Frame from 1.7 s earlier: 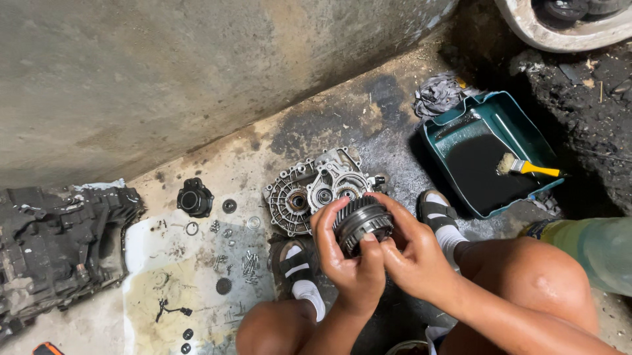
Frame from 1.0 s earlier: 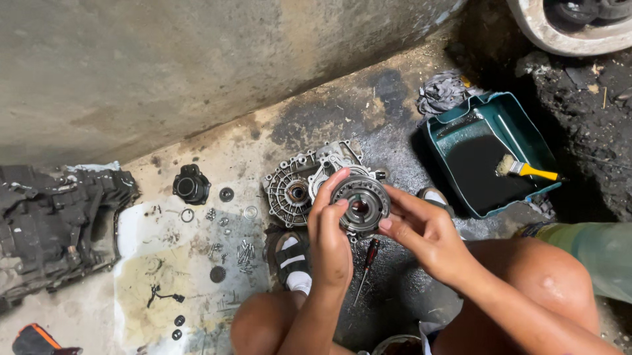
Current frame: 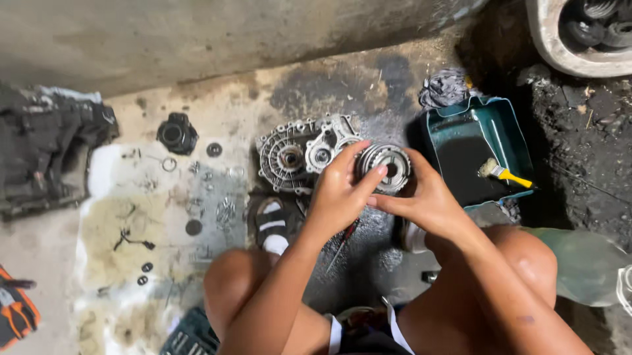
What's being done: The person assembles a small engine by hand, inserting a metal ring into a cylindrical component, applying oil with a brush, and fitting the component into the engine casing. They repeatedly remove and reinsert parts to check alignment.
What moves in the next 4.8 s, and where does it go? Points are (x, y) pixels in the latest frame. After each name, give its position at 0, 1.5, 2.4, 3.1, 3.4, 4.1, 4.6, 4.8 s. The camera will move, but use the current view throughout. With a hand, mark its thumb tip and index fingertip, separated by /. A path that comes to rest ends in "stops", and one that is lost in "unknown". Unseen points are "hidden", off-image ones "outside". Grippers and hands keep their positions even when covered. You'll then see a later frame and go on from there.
round steel gear and synchronizer hub assembly: (384, 169) (387, 160) (303, 149) (311, 156) (307, 155) (335, 157) (359, 160) (352, 157)
brass toothed synchronizer ring: hidden hidden hidden hidden hidden (338, 155) (362, 158) (361, 153)
left hand: (379, 172)/(370, 148) (345, 125)/(393, 141) (282, 123)/(307, 115) (289, 128)/(316, 122) (284, 126)/(312, 123) (318, 125)/(338, 125) (346, 128)/(361, 123) (341, 128)/(359, 122)
right hand: (376, 201)/(389, 156) (375, 199)/(388, 126) (354, 180)/(358, 170) (336, 172)/(334, 152) (348, 170)/(348, 165) (355, 181)/(353, 164) (362, 191)/(355, 131) (358, 185)/(354, 130)

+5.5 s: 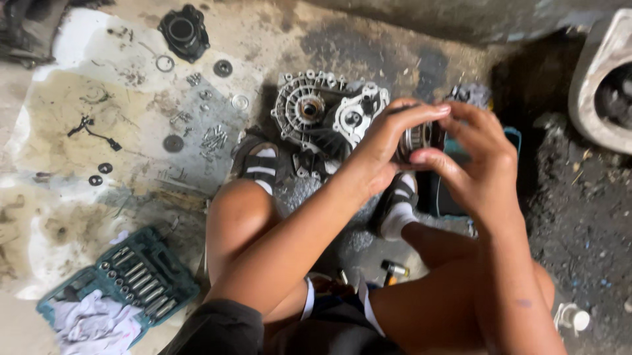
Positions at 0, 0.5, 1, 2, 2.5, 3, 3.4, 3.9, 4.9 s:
round steel gear and synchronizer hub assembly: (419, 136) (398, 125) (411, 130) (426, 135) (423, 139) (378, 150) (386, 146) stops
brass toothed synchronizer ring: (433, 135) (404, 120) (417, 127) (430, 133) (426, 140) (379, 150) (386, 146) stops
left hand: (432, 112)/(432, 112) (395, 102)/(412, 90) (411, 114)/(436, 101) (430, 128)/(426, 133) (426, 133)/(421, 135) (376, 141)/(371, 149) (382, 140)/(378, 144) (383, 135)/(377, 142) (387, 131)/(380, 140)
right hand: (412, 157)/(438, 115) (437, 127)/(427, 120) (443, 133)/(420, 130) (452, 138)/(433, 137) (447, 142)/(430, 139) (393, 150)/(383, 152) (400, 148)/(387, 148) (400, 143)/(388, 144) (406, 139)/(392, 137)

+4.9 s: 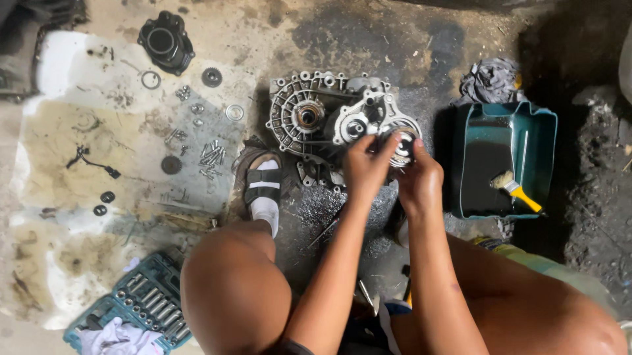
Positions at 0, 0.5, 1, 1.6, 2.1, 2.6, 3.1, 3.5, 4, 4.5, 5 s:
round steel gear and synchronizer hub assembly: (400, 147) (425, 156) (430, 161) (428, 170) (428, 164) (413, 169) (433, 183) (438, 185) (434, 179) (444, 188) (438, 175)
brass toothed synchronizer ring: (401, 148) (430, 156) (434, 162) (433, 171) (433, 164) (417, 170) (439, 185) (444, 186) (440, 180) (453, 189) (443, 177)
left hand: (397, 137)/(390, 145) (421, 152)/(396, 154) (417, 158)/(393, 158) (415, 168)/(395, 159) (382, 130)/(373, 127) (424, 125)/(398, 130) (437, 114)/(418, 129) (436, 113)/(416, 129) (441, 111)/(424, 125) stops
right hand: (420, 141)/(403, 139) (455, 151)/(441, 148) (467, 157)/(453, 154) (466, 162)/(455, 158) (444, 153)/(436, 148) (430, 158)/(424, 154) (452, 167)/(440, 165) (454, 167)/(442, 169) (456, 160)/(438, 156) (464, 166)/(444, 164) (459, 157)/(446, 153)

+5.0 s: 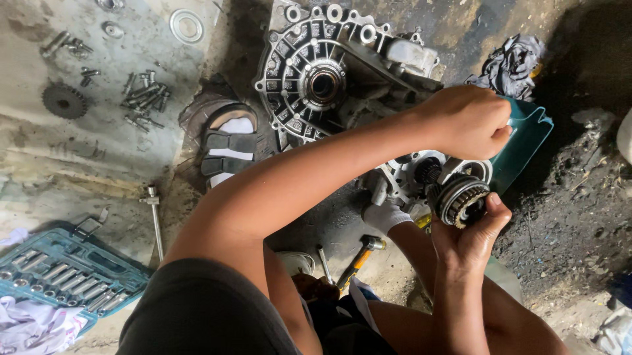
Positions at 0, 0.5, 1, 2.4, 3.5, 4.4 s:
round steel gear and synchronizer hub assembly: (462, 201) (477, 209) (519, 254) hidden hidden hidden
brass toothed synchronizer ring: (467, 206) (490, 216) hidden hidden hidden hidden
small dark toothed gear: (64, 101) (64, 101) (64, 101) (64, 101) (64, 101) (55, 91)
left hand: (502, 130)/(474, 133) (504, 131)/(478, 135) (503, 131)/(471, 134) (55, 205)/(48, 194) (141, 258)/(135, 253) (84, 83)/(33, 72)
right hand: (499, 197)/(478, 176) (513, 200)/(487, 188) (534, 233)/(505, 235) (509, 276)/(469, 251) (345, 236)/(343, 228) (350, 178)/(345, 188)

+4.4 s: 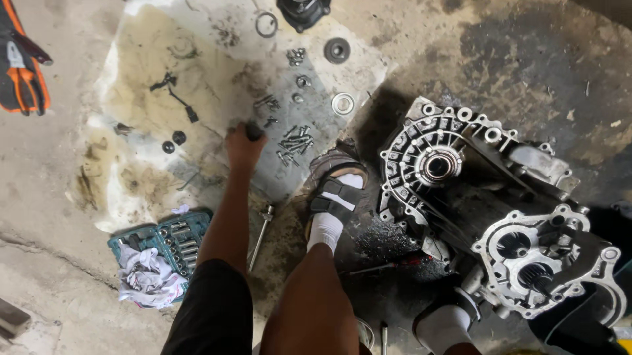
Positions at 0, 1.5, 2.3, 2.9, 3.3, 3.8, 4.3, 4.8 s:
round steel gear and synchronizer hub assembly: hidden hidden outside (422, 349) (421, 352) (421, 353) (421, 351) (419, 348)
small dark toothed gear: (253, 131) (278, 327) (545, 287) (568, 306) (569, 312) (553, 292) (535, 280) (564, 289)
left hand: (268, 130)/(245, 118) (259, 282)/(296, 280) (495, 272)/(551, 251) (508, 287)/(559, 258) (502, 283)/(563, 272) (501, 274)/(545, 245) (496, 266)/(526, 229) (559, 249)/(529, 245)
right hand: (444, 267)/(435, 276) outside outside (438, 353)/(426, 345) (436, 354)/(424, 347) (436, 354)/(424, 349) (436, 353)/(424, 346) (435, 351)/(422, 343)

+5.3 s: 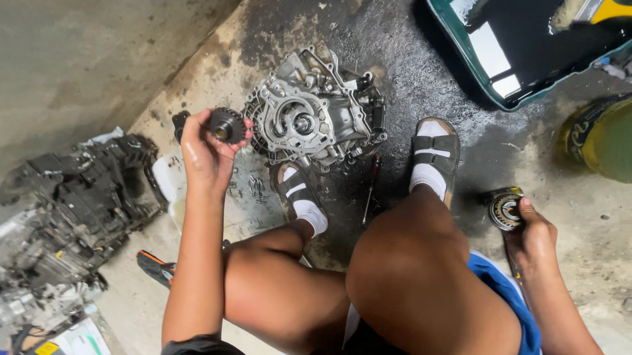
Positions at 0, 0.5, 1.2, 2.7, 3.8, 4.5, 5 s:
round steel gear and synchronizer hub assembly: (508, 210) (579, 238) (586, 284) (456, 43) (355, 317) (337, 203) (332, 119)
brass toothed synchronizer ring: (508, 211) hidden hidden hidden (356, 319) (338, 203) (333, 122)
small dark toothed gear: (225, 126) (213, 145) (219, 155) (276, 236) (270, 237) stops
left hand: (202, 110)/(225, 113) (193, 118)/(210, 125) (203, 118)/(222, 131) (284, 228)/(269, 224) (344, 346)/(350, 310) (322, 222)/(331, 199) (323, 131)/(323, 119)
right hand: (527, 200)/(512, 198) (592, 234)/(552, 220) (589, 282)/(548, 261) (489, 5)/(464, 30) (351, 312)/(350, 282) (357, 201)/(350, 189) (346, 121)/(341, 112)

